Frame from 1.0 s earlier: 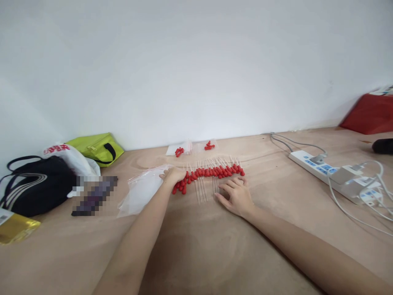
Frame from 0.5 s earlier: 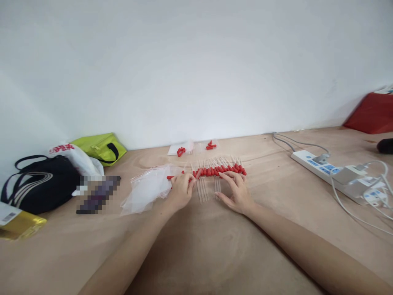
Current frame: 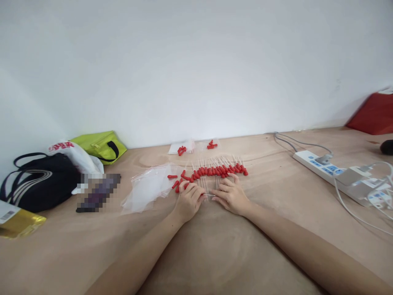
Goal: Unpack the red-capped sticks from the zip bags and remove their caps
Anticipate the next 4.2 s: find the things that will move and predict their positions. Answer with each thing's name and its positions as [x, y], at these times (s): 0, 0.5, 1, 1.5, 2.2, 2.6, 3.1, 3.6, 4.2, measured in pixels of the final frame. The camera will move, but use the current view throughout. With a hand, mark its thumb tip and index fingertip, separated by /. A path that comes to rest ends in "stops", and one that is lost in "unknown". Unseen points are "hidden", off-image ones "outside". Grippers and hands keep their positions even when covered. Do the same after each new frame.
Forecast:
red cap: [197, 188] [203, 198] [195, 195] [172, 179] hidden hidden hidden hidden hidden
clear stick: [208, 195] [212, 197] [222, 194] [217, 182] hidden hidden hidden hidden hidden
red cap: hidden hidden hidden hidden hidden [185, 177] [201, 191] [204, 196] [169, 175]
clear stick: hidden hidden hidden hidden hidden hidden [212, 191] [213, 196] [219, 181]
left hand: [207, 194]/[206, 195] [206, 198]/[203, 198] [196, 194]/[196, 197] [174, 180]/[171, 176] [186, 171]/[180, 176] [187, 178]/[185, 179] [204, 192]/[202, 189] [205, 196]/[205, 197] [170, 177]/[172, 173]
right hand: [212, 197]/[211, 194] [217, 195]/[217, 197] [223, 191]/[221, 194] [220, 183]/[215, 183] [208, 198]/[210, 185] [222, 191]/[223, 176] [216, 190]/[213, 189] [218, 195]/[217, 196] [223, 183]/[218, 183]

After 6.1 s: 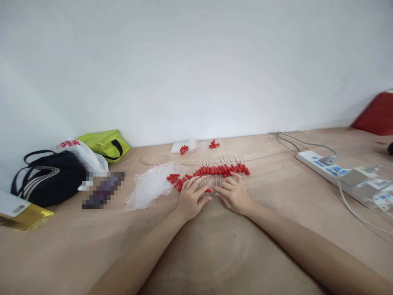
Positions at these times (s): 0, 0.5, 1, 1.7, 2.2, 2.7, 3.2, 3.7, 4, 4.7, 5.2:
red cap: [208, 191] [209, 198] [178, 179] hidden hidden hidden hidden hidden hidden hidden hidden
clear stick: [215, 191] [217, 198] [227, 181] hidden hidden hidden hidden hidden hidden hidden hidden
red cap: hidden hidden hidden hidden hidden [209, 192] [210, 195] [210, 199] [209, 199] [176, 176] hidden
clear stick: hidden hidden hidden hidden hidden [217, 190] [217, 195] [217, 199] [217, 199] [224, 183] hidden
left hand: [210, 197]/[211, 186] [210, 198]/[208, 200] [177, 181]/[181, 176] [197, 181]/[191, 176] [187, 171]/[185, 175] [206, 194]/[204, 195] [211, 197]/[210, 197] [208, 198]/[208, 201] [208, 198]/[208, 201] [175, 178]/[174, 174] [192, 176]/[189, 175]
right hand: [217, 193]/[213, 190] [218, 197]/[217, 199] [231, 183]/[226, 179] [208, 188]/[212, 184] [220, 187]/[222, 180] [217, 196]/[212, 185] [217, 196]/[219, 196] [218, 198]/[220, 200] [219, 199]/[221, 201] [226, 182]/[224, 184] [215, 191]/[216, 184]

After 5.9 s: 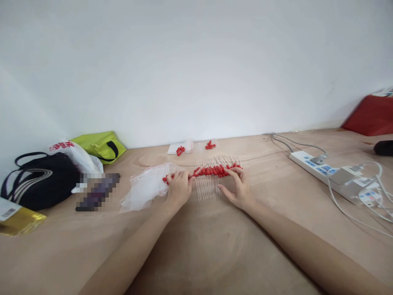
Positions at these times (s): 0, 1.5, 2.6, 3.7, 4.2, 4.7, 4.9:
red cap: [190, 177] [205, 198] [161, 177] hidden hidden hidden hidden
clear stick: [198, 171] [212, 198] [219, 186] hidden hidden hidden hidden
red cap: hidden hidden hidden [188, 176] [204, 195] [204, 193] [205, 196]
clear stick: hidden hidden hidden [199, 166] [214, 195] stops
left hand: [192, 177]/[191, 178] [204, 197]/[203, 200] [168, 176]/[166, 175] [191, 176]/[191, 177] [199, 194]/[200, 195] [205, 196]/[208, 188] [205, 196]/[206, 198]
right hand: [222, 186]/[225, 170] [216, 197]/[216, 198] [221, 183]/[217, 182] [221, 182]/[224, 168] [213, 194]/[211, 190] [214, 193]/[213, 192] [215, 195]/[213, 196]

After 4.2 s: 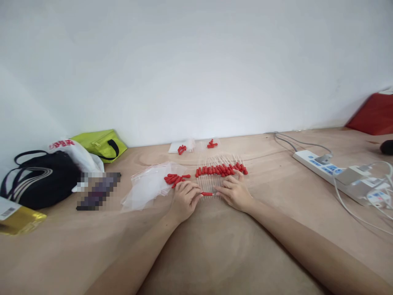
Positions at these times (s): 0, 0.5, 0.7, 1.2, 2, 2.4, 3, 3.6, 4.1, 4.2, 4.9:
red cap: [207, 194] [206, 192] [208, 195] [207, 198] [172, 169] hidden hidden hidden hidden hidden hidden
clear stick: [217, 194] [214, 192] [214, 195] [215, 197] [225, 183] hidden hidden hidden hidden hidden hidden
red cap: hidden hidden hidden hidden hidden hidden [197, 171] [188, 172] [208, 194] [207, 194] [208, 198]
clear stick: hidden hidden hidden hidden hidden hidden hidden [189, 163] [217, 193] [217, 193] [215, 198]
left hand: [202, 193]/[202, 194] [208, 196]/[210, 187] [208, 195]/[209, 197] [206, 195]/[207, 200] [170, 172]/[168, 168] [185, 174]/[183, 175] [197, 174]/[193, 178] [188, 176]/[186, 179] [204, 195]/[204, 196] [206, 196]/[206, 192] [206, 197]/[209, 200]
right hand: [216, 193]/[214, 189] [217, 192]/[215, 192] [217, 194]/[216, 195] [218, 195]/[218, 197] [231, 184]/[228, 184] [226, 189]/[225, 189] [222, 191]/[220, 185] [226, 185]/[225, 178] [219, 193]/[216, 189] [218, 193]/[215, 191] [219, 198]/[218, 199]

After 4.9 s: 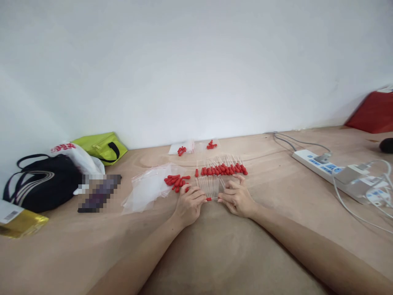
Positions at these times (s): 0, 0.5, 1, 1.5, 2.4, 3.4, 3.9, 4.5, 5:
red cap: [208, 199] [177, 172] hidden hidden hidden hidden hidden hidden hidden
clear stick: [216, 199] [226, 185] hidden hidden hidden hidden hidden hidden hidden
red cap: [197, 173] [197, 173] [197, 173] [198, 179] [199, 192] [207, 202] [207, 203] [183, 181] [164, 175]
clear stick: [197, 164] [197, 164] [197, 164] [198, 164] [212, 186] [214, 202] [214, 203] [216, 185] hidden
left hand: [206, 198]/[209, 201] [177, 176]/[179, 172] [207, 200]/[200, 189] [218, 187]/[207, 178] [201, 191]/[198, 192] [204, 201]/[205, 206] [201, 201]/[205, 205] [179, 185]/[183, 178] [172, 174]/[170, 176]
right hand: [219, 199]/[218, 200] [232, 182]/[228, 180] [226, 187]/[223, 181] [226, 187]/[223, 183] [222, 191]/[221, 175] [218, 203]/[218, 203] [219, 204]/[219, 206] [222, 191]/[214, 186] [197, 191]/[199, 192]

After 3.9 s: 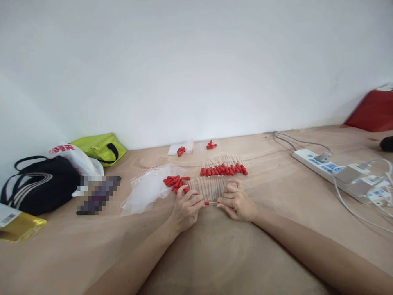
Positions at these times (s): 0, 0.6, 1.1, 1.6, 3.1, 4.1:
red cap: [206, 204] [182, 182] [164, 175] hidden hidden hidden
clear stick: [214, 204] [215, 186] hidden hidden hidden hidden
red cap: hidden hidden hidden hidden [203, 196] [175, 177]
clear stick: hidden hidden hidden hidden [212, 196] [221, 179]
left hand: [201, 202]/[205, 206] [179, 186]/[182, 179] [171, 175]/[170, 177] [181, 175]/[180, 176] [204, 199]/[206, 192] [174, 180]/[176, 173]
right hand: [218, 205]/[219, 207] [222, 192]/[214, 187] [197, 192]/[198, 192] [218, 189]/[220, 185] [217, 196]/[215, 196] [225, 183]/[219, 180]

